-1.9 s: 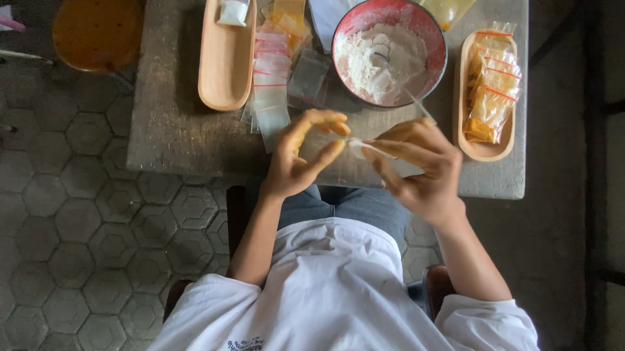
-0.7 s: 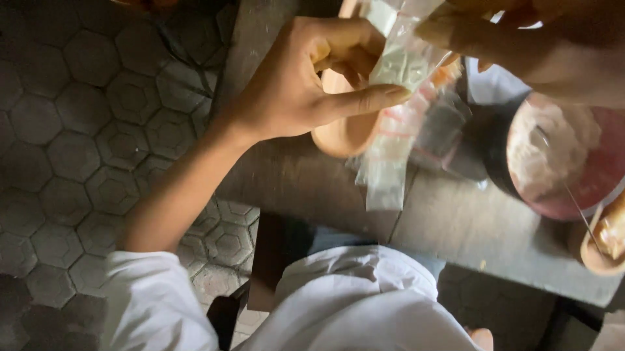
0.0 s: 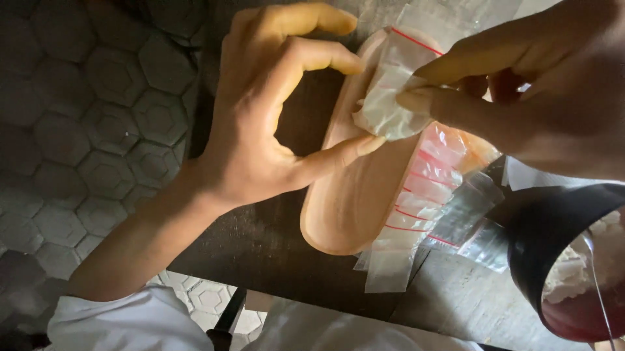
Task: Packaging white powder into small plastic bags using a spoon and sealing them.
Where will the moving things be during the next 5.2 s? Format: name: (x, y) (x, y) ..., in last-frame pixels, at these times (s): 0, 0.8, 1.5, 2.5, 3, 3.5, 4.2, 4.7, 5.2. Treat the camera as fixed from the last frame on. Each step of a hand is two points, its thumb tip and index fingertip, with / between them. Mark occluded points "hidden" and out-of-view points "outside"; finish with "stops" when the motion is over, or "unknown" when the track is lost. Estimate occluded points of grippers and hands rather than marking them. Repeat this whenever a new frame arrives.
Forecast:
small clear zip bag: (393, 258) (393, 258) (393, 258) (393, 258) outside outside (586, 323) (569, 342) (582, 324)
left hand: (385, 133)/(353, 68) (410, 196)/(386, 171) (407, 338)/(387, 256) (418, 327)/(399, 285) outside outside outside outside outside
right hand: (410, 58)/(415, 63) (488, 144)/(483, 149) (403, 266)/(428, 266) (431, 281)/(438, 291) outside outside outside outside outside

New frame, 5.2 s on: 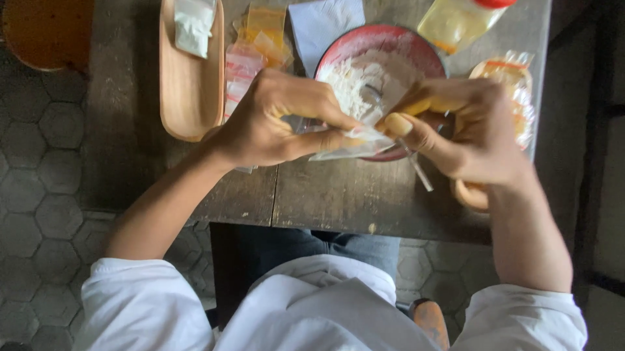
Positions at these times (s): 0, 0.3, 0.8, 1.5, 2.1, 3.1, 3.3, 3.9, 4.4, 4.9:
small clear zip bag: (352, 143) (352, 148) (356, 142) (356, 145) (361, 131) (362, 133) (360, 132) (337, 108) (323, 93) (327, 96)
red bowl of white powder: (381, 88) (381, 88) (381, 88) (381, 88) (381, 88) (381, 88) (381, 88) (381, 88) (376, 103) (356, 127)
left hand: (350, 140)/(357, 133) (366, 148)/(368, 139) (366, 147)/(369, 118) (367, 144)/(379, 130) (374, 168)/(381, 107) (384, 145)/(369, 106) (381, 139)/(369, 105) (352, 121)/(355, 93) (342, 109)/(343, 76) (345, 111)/(351, 86)
right hand: (389, 120)/(386, 127) (392, 131)/(389, 128) (389, 130)/(392, 129) (383, 134)/(385, 128) (393, 112)/(400, 112) (385, 119)/(387, 123) (368, 128)/(384, 124) (443, 65)/(465, 82) (441, 68)/(451, 90) (424, 81)/(451, 116)

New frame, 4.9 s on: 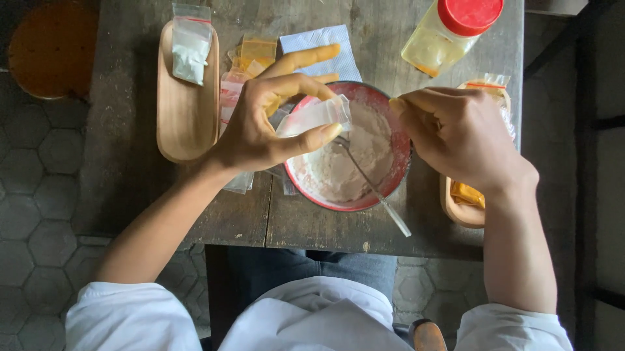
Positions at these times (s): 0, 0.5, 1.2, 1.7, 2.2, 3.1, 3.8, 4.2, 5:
small clear zip bag: (315, 118) (316, 127) (330, 150) (328, 152) (322, 154) (327, 147) (333, 152) (329, 160) (320, 162)
red bowl of white powder: (347, 146) (341, 171) stops
long metal spoon: (371, 185) (371, 185) (368, 211) (377, 200) (391, 162) (378, 168) (417, 153) (438, 155) (451, 129)
left hand: (333, 131)/(338, 108) (337, 142)/(339, 114) (345, 174)/(355, 137) (345, 173)/(353, 138) (340, 173)/(348, 141) (341, 166)/(347, 128) (346, 176)/(352, 133) (347, 183)/(353, 146) (341, 188)/(349, 146)
right hand: (408, 103)/(435, 135) (390, 111)/(398, 111) (396, 250)/(360, 234) (387, 236)/(373, 228) (393, 162)/(378, 159) (378, 165)/(380, 162) (443, 133)/(441, 142) (471, 134)/(453, 142) (506, 92)/(469, 120)

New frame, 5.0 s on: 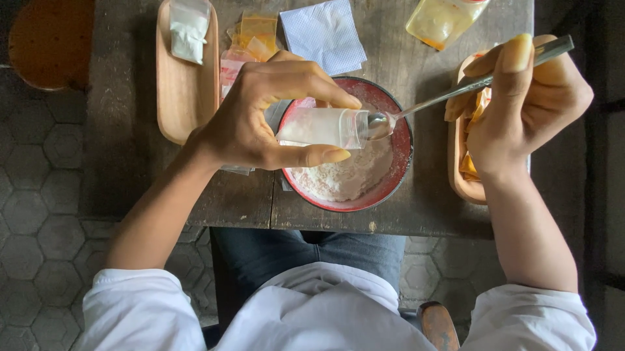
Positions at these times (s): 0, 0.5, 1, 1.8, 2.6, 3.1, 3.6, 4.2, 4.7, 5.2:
small clear zip bag: (322, 128) (321, 115) (321, 114) (323, 113) (329, 119) (334, 122) (332, 123) (335, 137) (332, 131) (325, 116)
long metal spoon: (459, 90) (400, 114) (436, 99) (470, 84) (471, 85) (462, 87) (428, 148) (411, 209) (453, 126) (486, 69)
left hand: (345, 155)/(352, 110) (345, 138)/(346, 93) (345, 137)/(346, 96) (351, 134)/(348, 97) (358, 143)/(351, 99) (360, 141)/(351, 103) (358, 140)/(352, 105) (352, 168)/(355, 121) (353, 157)/(350, 117) (348, 137)/(345, 98)
right hand: (520, 41)/(478, 82) (420, 83)/(406, 103) (486, 51)/(453, 86) (576, 53)/(538, 51) (585, 63)/(541, 52) (560, 51)/(514, 80) (508, 141)/(474, 157) (433, 299)/(435, 246) (509, 128)/(517, 170) (610, 40)/(555, 52)

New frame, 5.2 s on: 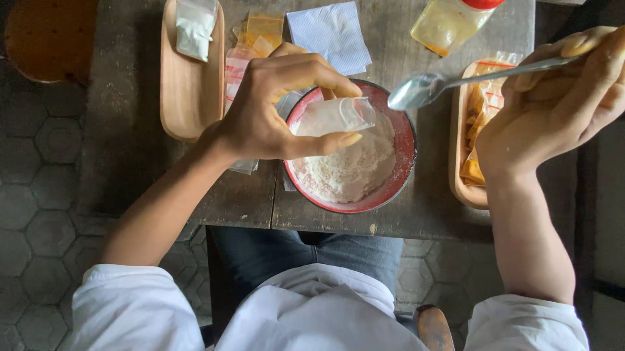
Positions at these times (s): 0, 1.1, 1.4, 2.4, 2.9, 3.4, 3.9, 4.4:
small clear zip bag: (335, 116) (340, 121) (340, 120) (337, 123) (345, 135) (345, 130) (343, 124) (342, 116)
long metal spoon: (493, 75) (425, 108) (458, 95) (495, 85) (488, 91) (477, 95) (422, 183) (429, 184)
left hand: (357, 137)/(356, 99) (357, 146)/(357, 103) (357, 144)/(357, 99) (360, 147)/(360, 105) (370, 161)/(366, 118) (371, 152)/(368, 110) (367, 148)/(364, 112) (363, 143)/(359, 105)
right hand: (616, 52)/(561, 61) (469, 56)/(444, 89) (524, 30)/(478, 74) (588, 27)/(537, 64) (593, 46)/(559, 58) (579, 66)/(549, 60) (459, 218)/(443, 225) (459, 226)/(448, 233)

